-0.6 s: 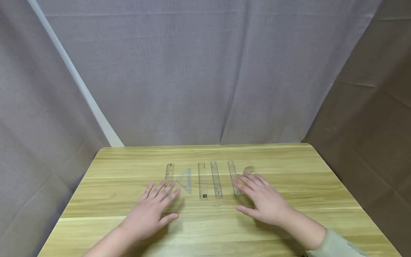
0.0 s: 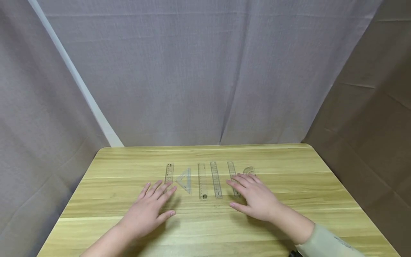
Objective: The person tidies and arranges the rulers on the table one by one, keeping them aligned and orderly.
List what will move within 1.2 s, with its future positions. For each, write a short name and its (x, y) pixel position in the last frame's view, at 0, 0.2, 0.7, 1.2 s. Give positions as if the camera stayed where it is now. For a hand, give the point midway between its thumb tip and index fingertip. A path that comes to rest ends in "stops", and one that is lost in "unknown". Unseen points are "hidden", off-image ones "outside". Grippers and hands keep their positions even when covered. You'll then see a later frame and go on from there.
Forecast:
left hand: (183, 198) (181, 196) (178, 193) (175, 191)
right hand: (235, 191) (233, 189) (227, 185) (220, 182)

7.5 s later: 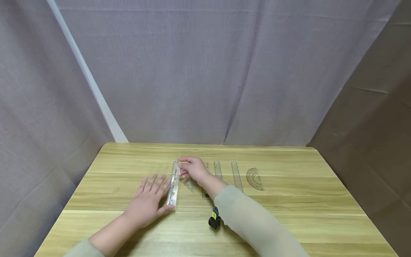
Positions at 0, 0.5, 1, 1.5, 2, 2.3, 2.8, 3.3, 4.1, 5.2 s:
clear ruler with stencil shapes: (174, 184) (172, 193) (168, 205) (165, 216) stops
right hand: (185, 162) (184, 170) (179, 180) (177, 189) (175, 193) (175, 193) (176, 194) (178, 196) (179, 196) (178, 192)

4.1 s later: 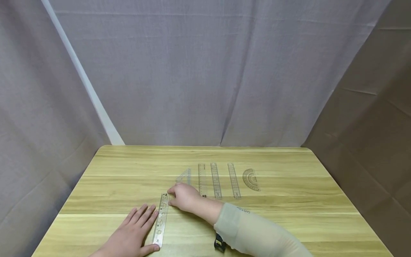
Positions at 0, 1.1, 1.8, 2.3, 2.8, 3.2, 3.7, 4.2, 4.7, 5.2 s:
left hand: (167, 227) (166, 226) (173, 209) (181, 205) (186, 203) (184, 201) (185, 200) (191, 197) (197, 197) unknown
right hand: (176, 197) (175, 194) (181, 192) (198, 192) (221, 193) (235, 193) (238, 191) (235, 184) (229, 177) (224, 170)

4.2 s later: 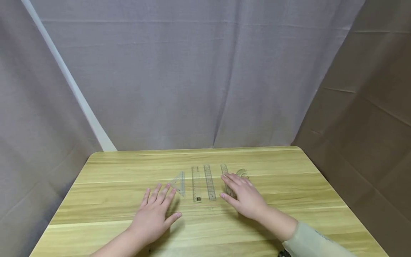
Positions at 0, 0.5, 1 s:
right hand: (228, 184) (223, 178) (218, 171)

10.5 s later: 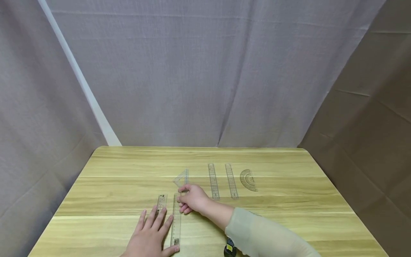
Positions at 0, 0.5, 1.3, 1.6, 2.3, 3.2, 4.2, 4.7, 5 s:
right hand: (184, 195) (186, 197) (188, 198) (188, 197) (187, 197) (203, 196) (231, 192) (240, 190) (241, 191)

